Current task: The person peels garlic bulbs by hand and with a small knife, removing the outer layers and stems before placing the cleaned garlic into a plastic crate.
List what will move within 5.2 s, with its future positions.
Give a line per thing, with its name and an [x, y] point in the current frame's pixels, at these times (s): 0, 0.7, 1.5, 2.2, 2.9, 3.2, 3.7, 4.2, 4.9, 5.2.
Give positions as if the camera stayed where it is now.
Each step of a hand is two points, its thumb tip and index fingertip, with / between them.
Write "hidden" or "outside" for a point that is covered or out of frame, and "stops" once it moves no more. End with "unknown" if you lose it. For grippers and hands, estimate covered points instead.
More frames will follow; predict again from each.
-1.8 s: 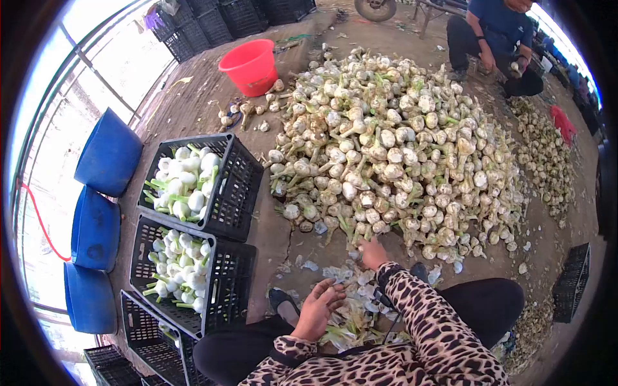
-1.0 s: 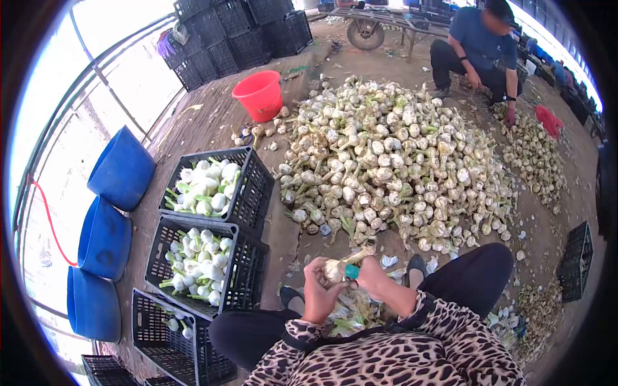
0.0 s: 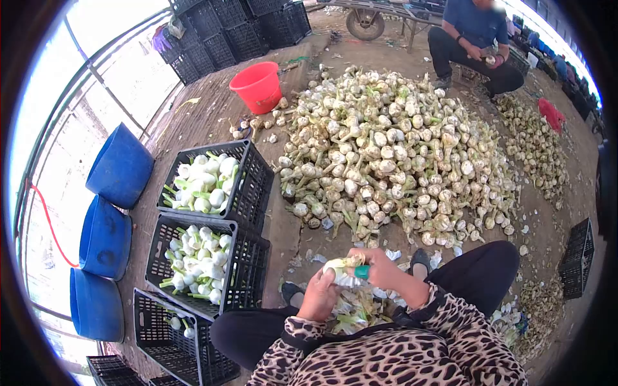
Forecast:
small knife with teal grip: [361, 272] [373, 286] [351, 277] [354, 281] [355, 277] [355, 275] [359, 271] [359, 270] [362, 277] [381, 254]
left hand: [330, 267]/[341, 261] [327, 276]/[330, 259] [332, 281]/[334, 269] [333, 278]/[326, 266] [332, 277]/[331, 266] [334, 278]/[335, 268] [335, 275]/[334, 257] [347, 281]/[328, 259] [328, 267]/[339, 260] [327, 278]/[333, 261]
right hand: [346, 271]/[345, 267] [369, 270]/[359, 258] [353, 271]/[347, 261] [356, 277]/[349, 270] [353, 274]/[346, 265] [357, 270]/[353, 262] [347, 266]/[352, 260] [346, 263]/[345, 262] [348, 272]/[347, 269] [367, 248]/[365, 244]

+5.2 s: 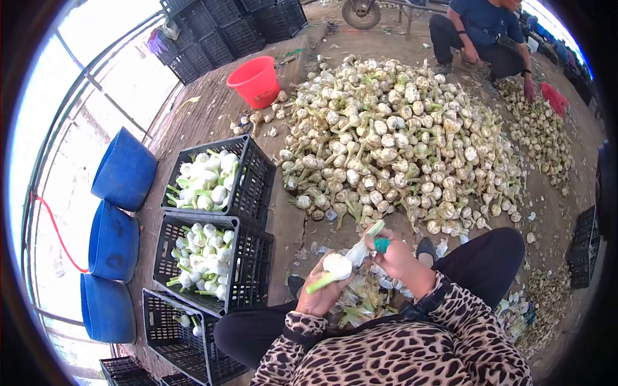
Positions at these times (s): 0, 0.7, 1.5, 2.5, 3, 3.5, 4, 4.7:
small knife with teal grip: [381, 245] [359, 268] hidden [370, 287] [384, 249] [355, 242] [362, 262] [359, 272]
garlic bulb with long stem: [336, 267] [334, 264] [353, 282] [167, 322] hidden hidden hidden hidden
small garlic bulb: [377, 234] [377, 234] [377, 234] [377, 234] [377, 234] [347, 235] [344, 262] [333, 268]
left hand: [326, 271]/[333, 253] [328, 266]/[329, 253] [350, 288]/[345, 265] [164, 320]/[145, 307] [330, 249]/[329, 241] [336, 246]/[335, 241] [349, 274]/[337, 253] [326, 272]/[328, 257]
right hand: [367, 239]/[365, 235] [355, 264]/[351, 255] [379, 255]/[379, 249] [373, 288]/[367, 289] [387, 244]/[385, 236] [350, 240]/[349, 230] [348, 257]/[349, 259] [344, 268]/[344, 257]

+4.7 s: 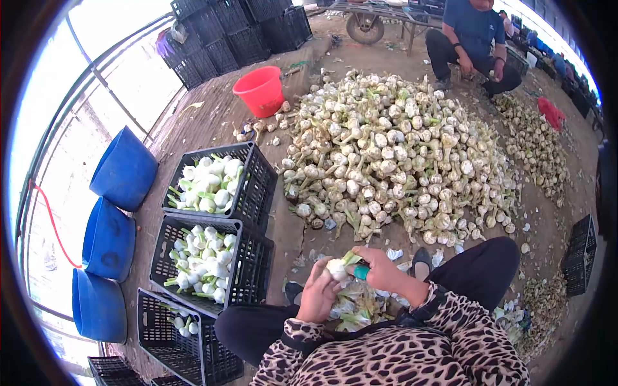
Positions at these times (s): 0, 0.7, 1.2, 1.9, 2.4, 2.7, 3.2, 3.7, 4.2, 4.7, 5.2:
small knife with teal grip: [361, 273] [380, 248] [360, 271] [361, 265] [357, 275] [356, 271] [359, 268] [363, 288] [373, 245] [370, 244] [356, 265]
garlic bulb with short stem: hidden hidden hidden hidden hidden hidden hidden hidden [376, 241] [348, 249] [341, 268]
left hand: [330, 273]/[332, 259] [340, 275]/[340, 257] [335, 270]/[336, 255] [337, 273]/[341, 261] [337, 269]/[341, 261] [346, 279]/[346, 266] [332, 275]/[329, 264] [296, 260]/[298, 254] [338, 252]/[339, 247] [345, 259]/[337, 246] [348, 280]/[335, 261]
right hand: [348, 268]/[348, 259] [369, 244]/[368, 232] [357, 265]/[351, 256] [364, 259]/[360, 251] [356, 273]/[352, 262] [361, 264]/[354, 256] [349, 266]/[348, 258] [368, 291]/[362, 289] [375, 244]/[377, 242] [358, 241]/[359, 237] [344, 257]/[344, 265]

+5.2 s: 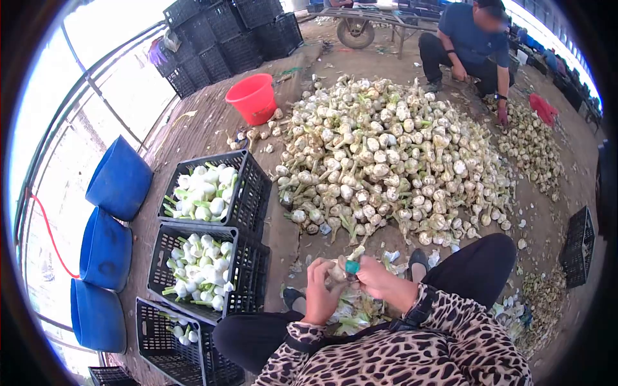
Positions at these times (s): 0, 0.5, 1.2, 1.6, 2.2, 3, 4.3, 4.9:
small knife with teal grip: [351, 267] [351, 270] [356, 274] [362, 268] [355, 277] [351, 272] [386, 276] [385, 288]
left hand: [345, 283]/[331, 265] [344, 287]/[325, 270] [313, 266]/[333, 261] [323, 271]/[331, 260] [324, 273]/[326, 261] [334, 278]/[336, 268] [342, 309]/[334, 284] [369, 289]/[370, 286]
right hand: [340, 260]/[340, 268] [338, 263]/[338, 264] [344, 270]/[340, 259] [347, 269]/[346, 262] [353, 268]/[344, 260] [352, 266]/[349, 260] [378, 260]/[325, 275] [375, 288]/[348, 254]

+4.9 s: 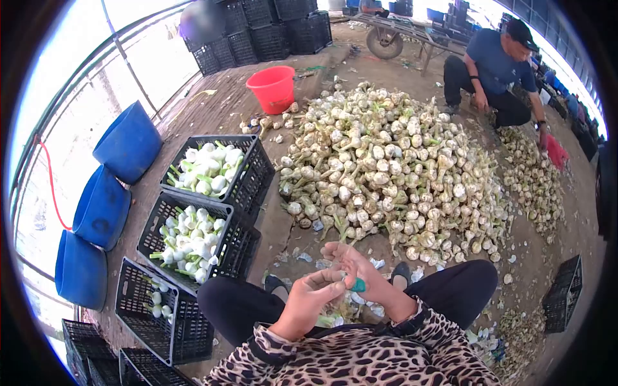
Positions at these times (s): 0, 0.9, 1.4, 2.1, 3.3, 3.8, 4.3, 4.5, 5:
small knife with teal grip: [357, 285] [376, 262] [375, 255] [409, 247] [337, 264] [340, 268] [339, 268] [345, 261] [346, 288]
large garlic bulb: hidden hidden hidden [415, 240] [321, 262] [318, 262] [320, 266] [324, 271] [313, 268]
left hand: [341, 282]/[343, 280] [346, 271]/[349, 276] [353, 272]/[351, 274] [347, 276]/[347, 270] [329, 277]/[315, 248] [310, 263]/[314, 251] [306, 258]/[322, 253] [313, 264]/[325, 257] [298, 261]/[317, 259]
right hand: [347, 281]/[329, 246] [362, 255]/[351, 239] [366, 244]/[353, 240] [412, 244]/[415, 240] [327, 255]/[326, 252] [333, 258]/[333, 249] [333, 261]/[332, 249] [342, 257]/[337, 247] [345, 280]/[342, 269]

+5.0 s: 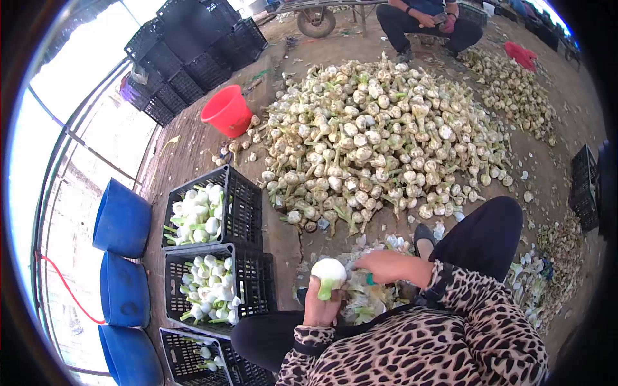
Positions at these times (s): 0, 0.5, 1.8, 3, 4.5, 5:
small knife with teal grip: [370, 279] [350, 272] [348, 264] hidden hidden hidden
large garlic bulb: [328, 274] [327, 277] [333, 280] [337, 283] [214, 359] hidden
left hand: [309, 274]/[329, 264] [324, 285]/[324, 266] [321, 278]/[331, 267] [346, 296]/[329, 267] [282, 270]/[291, 260] [337, 262]/[337, 256]
right hand: [365, 272]/[359, 262] [344, 271]/[341, 264] [340, 267]/[337, 260] [371, 254]/[368, 250] [391, 273]/[397, 271] [403, 248]/[407, 246]

